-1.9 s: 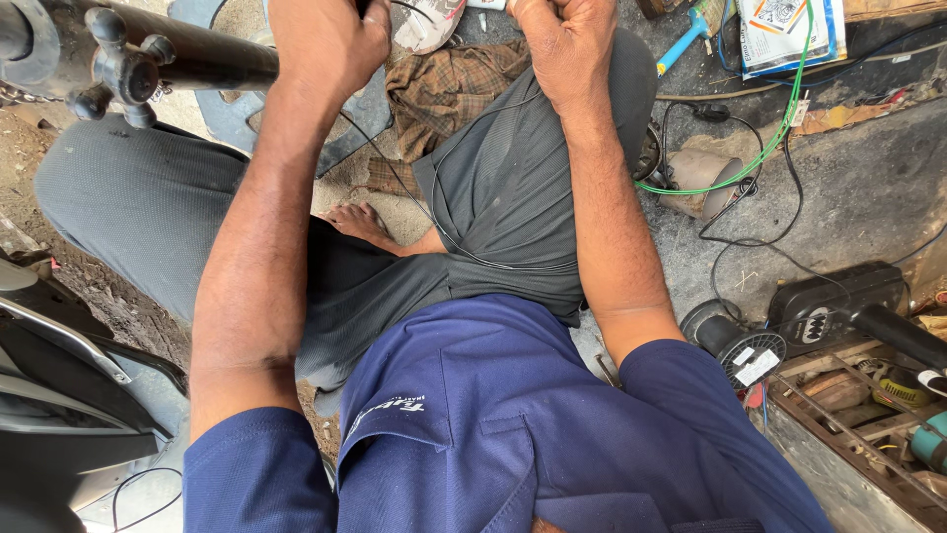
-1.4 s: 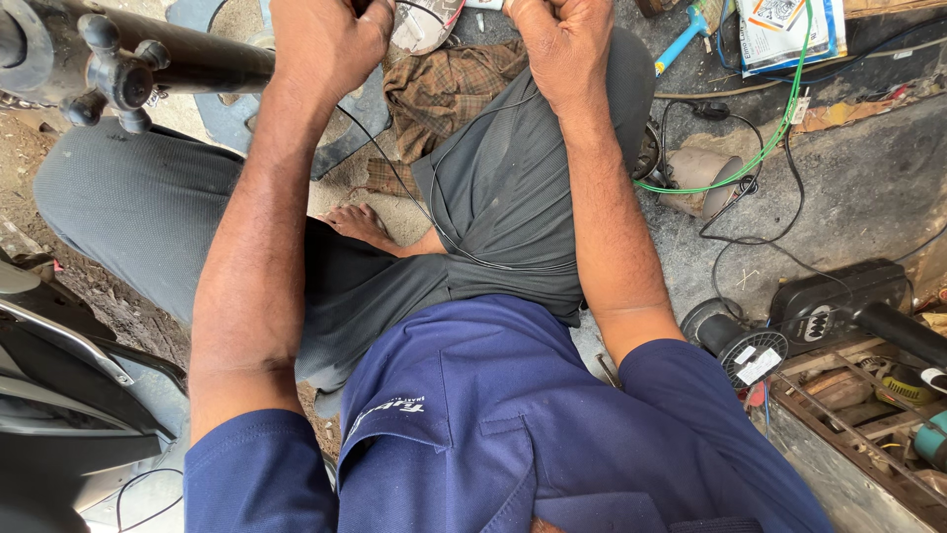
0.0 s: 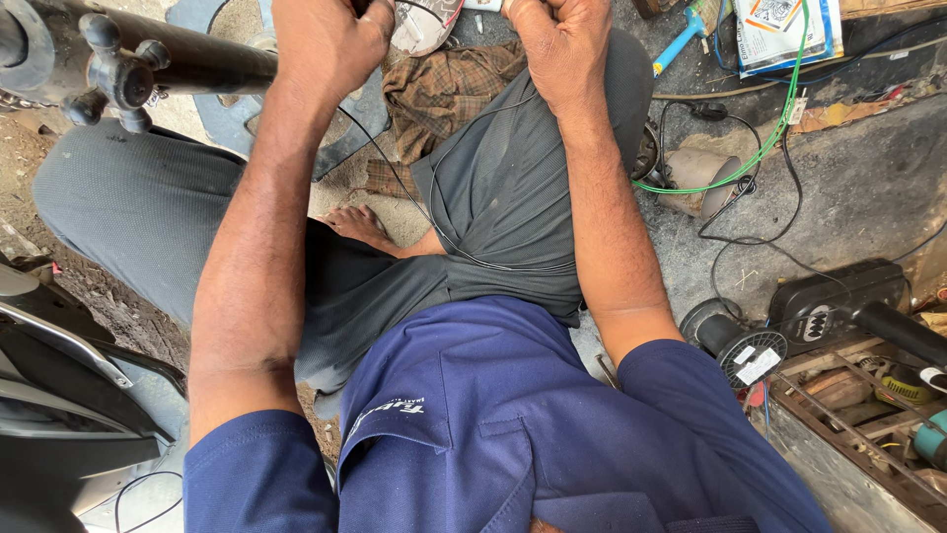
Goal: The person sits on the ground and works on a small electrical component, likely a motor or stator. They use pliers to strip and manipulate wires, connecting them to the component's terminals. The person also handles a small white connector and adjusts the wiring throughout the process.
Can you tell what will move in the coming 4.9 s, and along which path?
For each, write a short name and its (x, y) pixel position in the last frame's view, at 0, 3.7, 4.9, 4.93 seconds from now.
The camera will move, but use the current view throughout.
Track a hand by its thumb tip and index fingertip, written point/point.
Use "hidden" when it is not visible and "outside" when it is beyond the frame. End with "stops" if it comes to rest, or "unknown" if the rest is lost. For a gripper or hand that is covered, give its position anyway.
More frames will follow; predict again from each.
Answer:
black test lead wire: (397, 175) hidden (382, 161) (383, 163)
right hand: outside/(523, 35) outside/(518, 20) outside outside

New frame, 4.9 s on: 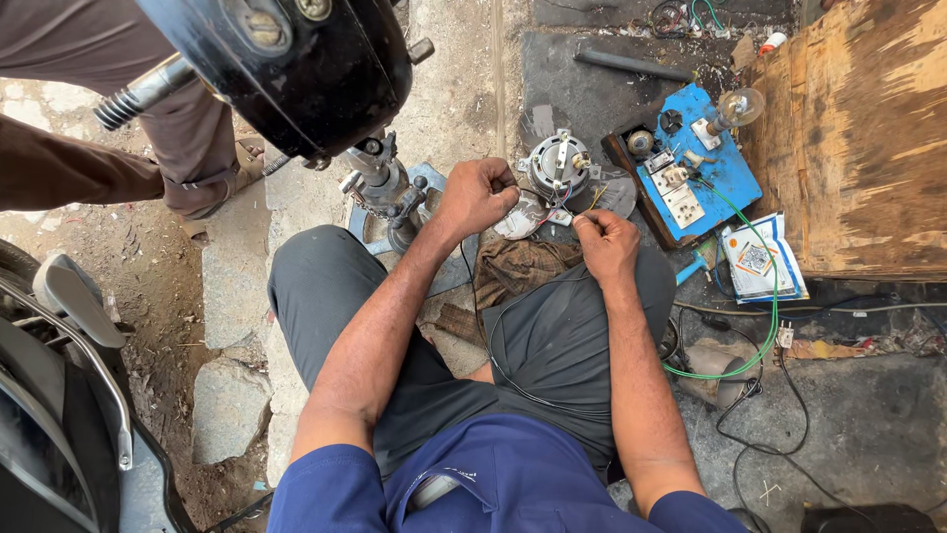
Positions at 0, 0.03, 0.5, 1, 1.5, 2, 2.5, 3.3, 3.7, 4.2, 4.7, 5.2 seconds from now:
black test lead wire: (473, 293) (474, 294) (476, 298) (475, 291) (481, 287) (483, 280) (471, 286) (457, 280) (492, 292) (493, 327) (481, 280) (490, 278)
black test lead wire: (506, 309) (506, 311) (507, 309) (507, 308) (508, 303) (522, 295) (514, 302) (491, 298) (516, 307) (507, 326) (490, 275) (499, 268)
left hand: (511, 192)/(507, 189) (511, 193)/(507, 190) (507, 190)/(502, 188) (508, 186)/(504, 185) (522, 186)/(513, 186) (518, 195)/(509, 196) (501, 184)/(494, 186) (495, 169)/(489, 168) (494, 169)/(493, 164) (507, 212)/(499, 203) (449, 178)/(441, 181) (466, 182)/(459, 184)
right hand: (581, 219)/(581, 217) (581, 220)/(581, 217) (579, 223)/(579, 220) (581, 227)/(580, 224) (581, 227)/(577, 224) (581, 236)/(578, 236) (586, 229)/(586, 228) (581, 209)/(579, 207) (568, 215)/(564, 210) (514, 212)/(512, 201) (740, 147)/outside (550, 185)/(553, 175)

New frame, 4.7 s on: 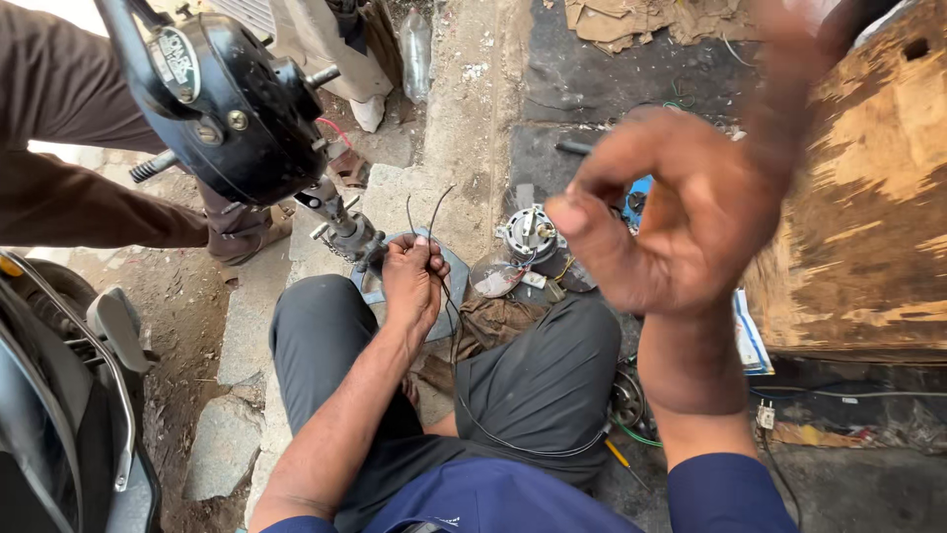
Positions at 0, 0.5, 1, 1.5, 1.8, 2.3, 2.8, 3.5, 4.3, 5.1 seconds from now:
black test lead wire: (451, 333) (460, 331) (452, 334) (460, 365) (456, 367) (460, 376) (453, 379) (454, 367) (458, 364) (454, 390)
black test lead wire: (460, 329) (469, 323) (460, 331) (471, 358) (465, 364) (470, 374) (463, 373) (466, 360) (468, 357) (467, 387)
left hand: (428, 237)/(421, 240) (444, 242)/(438, 243) (444, 243)/(438, 241) (484, 263)/(478, 260) (469, 272)/(462, 270) (467, 270)/(461, 271) (474, 272)/(469, 271) (464, 257)/(459, 257) (466, 263)/(460, 264) (484, 271)/(479, 272)
right hand: (586, 214)/(707, 125) (526, 250)/(530, 241) (543, 259)/(550, 255) (501, 272)/(497, 262) (516, 326)/(521, 301) (509, 283)/(502, 275) (486, 283)/(491, 266) (483, 273)/(490, 262) (456, 439)/(456, 391) (498, 284)/(494, 274)

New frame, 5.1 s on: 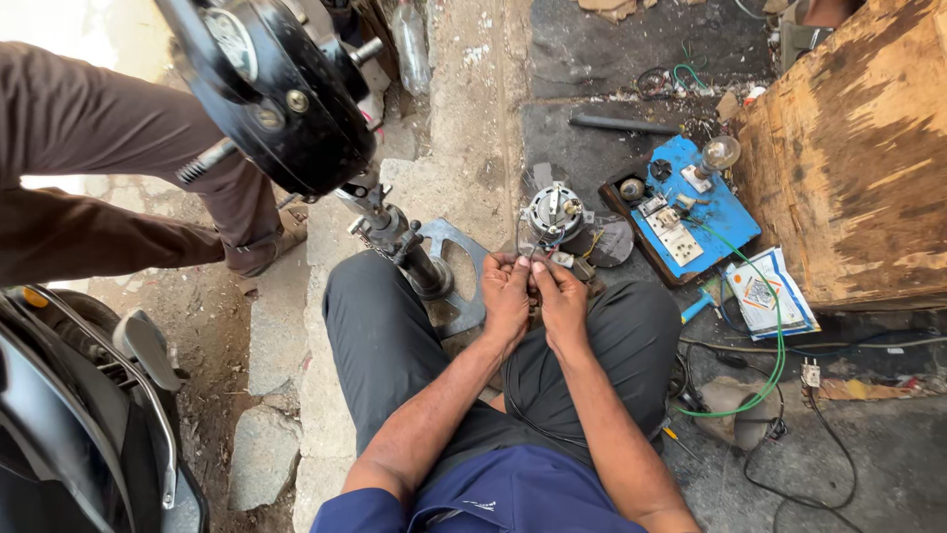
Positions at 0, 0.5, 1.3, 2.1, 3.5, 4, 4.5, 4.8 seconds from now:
black test lead wire: (506, 378) (509, 343) (521, 314) (514, 309) (496, 304) (496, 310) (499, 304) (498, 302)
black test lead wire: (518, 373) (523, 345) (542, 333) (543, 329) (524, 326) stops
left hand: (521, 257)/(516, 258) (511, 246)/(506, 248) (521, 220)/(513, 228) (537, 222)/(527, 229) (517, 217)/(506, 221) stops
right hand: (536, 268)/(531, 259) (575, 248)/(570, 248) (596, 237)/(592, 234) (587, 238)/(582, 233) (570, 258)/(564, 264) (563, 263)/(567, 274) (562, 263)/(561, 269) (563, 261)/(558, 265)

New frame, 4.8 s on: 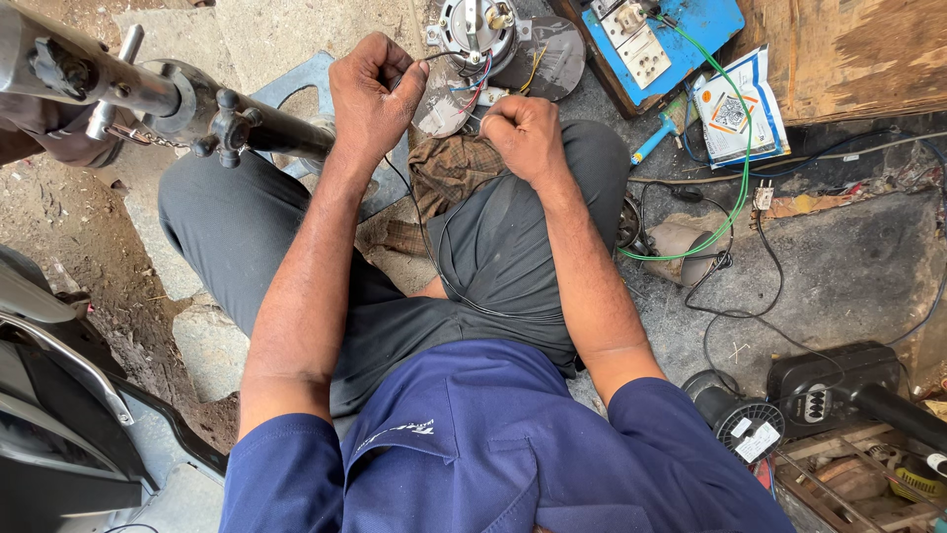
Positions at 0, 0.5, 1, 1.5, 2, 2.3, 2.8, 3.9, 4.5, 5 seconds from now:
black test lead wire: (413, 200) (415, 199) (416, 200) (417, 199) (417, 194) (414, 195) (440, 252) (412, 206) (402, 208) (402, 204)
left hand: (419, 65)/(404, 76) (420, 64)/(406, 76) (421, 63)/(406, 75) (421, 63)/(407, 76) (407, 45)/(397, 61) (412, 42)/(399, 56) (420, 30)/(406, 41) (420, 60)/(405, 68) (390, 74)/(382, 78) (405, 72)/(392, 75)
right hand: (490, 122)/(484, 128) (483, 129)/(484, 134) (487, 141)/(496, 142) stops

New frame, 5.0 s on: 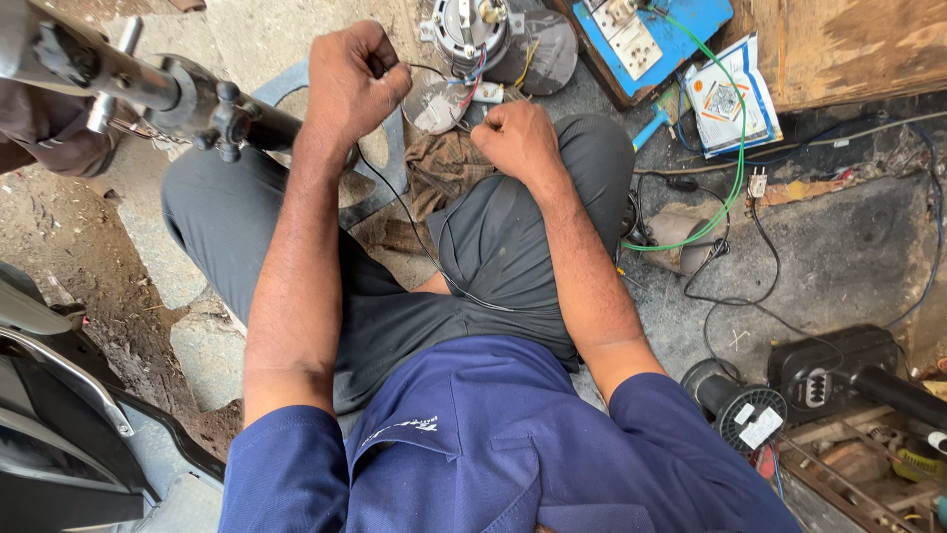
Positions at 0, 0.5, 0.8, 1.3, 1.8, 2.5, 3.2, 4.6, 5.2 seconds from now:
left hand: (398, 67)/(385, 71) (396, 56)/(384, 63) (403, 48)/(391, 55) (403, 46)/(390, 53) (401, 51)/(387, 55) (395, 49)/(380, 47) (393, 51)/(380, 54) stops

